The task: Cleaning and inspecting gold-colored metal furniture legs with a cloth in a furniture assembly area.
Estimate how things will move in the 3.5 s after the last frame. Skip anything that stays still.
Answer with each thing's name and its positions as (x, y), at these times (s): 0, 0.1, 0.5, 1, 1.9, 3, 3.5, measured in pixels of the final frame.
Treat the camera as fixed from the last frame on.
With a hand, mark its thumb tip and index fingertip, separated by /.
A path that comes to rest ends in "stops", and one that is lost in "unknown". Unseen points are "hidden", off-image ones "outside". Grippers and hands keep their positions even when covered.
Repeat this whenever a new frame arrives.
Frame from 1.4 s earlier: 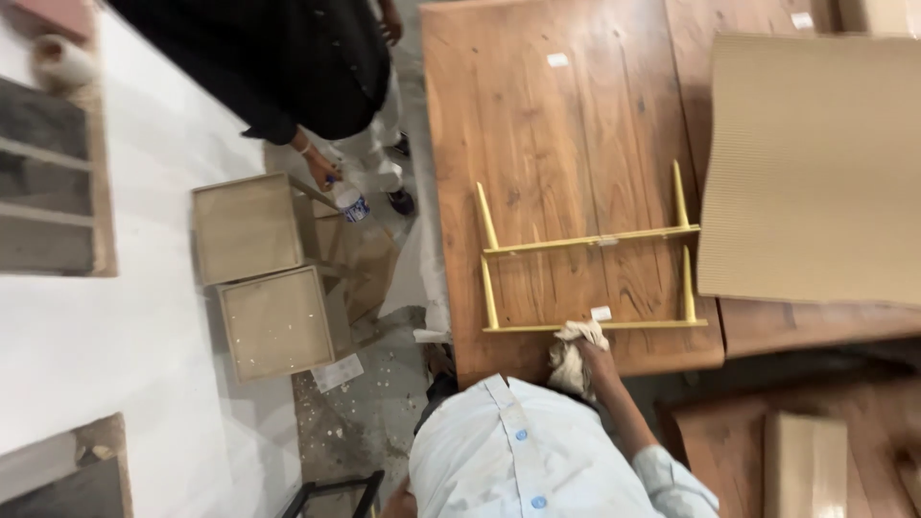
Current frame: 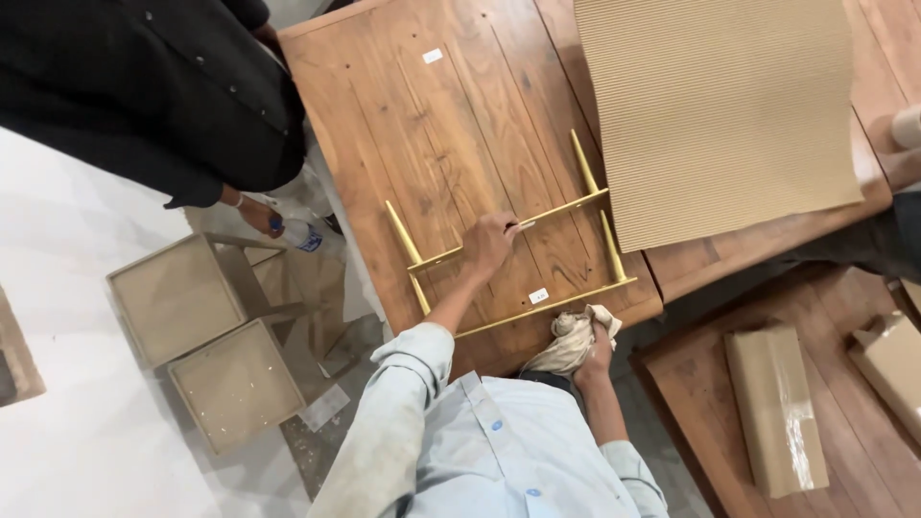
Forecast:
beige cleaning cloth: (574, 340) (574, 340) (575, 340) (574, 339) (556, 347) (537, 346) (535, 352)
gold metal furniture leg frame: (535, 311) (535, 311) (535, 311) (535, 311) (535, 311) (558, 319) (556, 328)
left hand: (519, 224)/(515, 222) (514, 225)/(510, 224) (475, 259)/(470, 262) (341, 422)/(313, 412) (425, 299)/(424, 299) (458, 309)/(452, 307) (444, 298)/(444, 331)
right hand: (596, 315)/(583, 308) (596, 316)/(584, 309) (598, 315)/(582, 310) (599, 308)/(583, 304) (559, 355)/(553, 346) (538, 336)/(525, 330) (526, 349)/(528, 336)

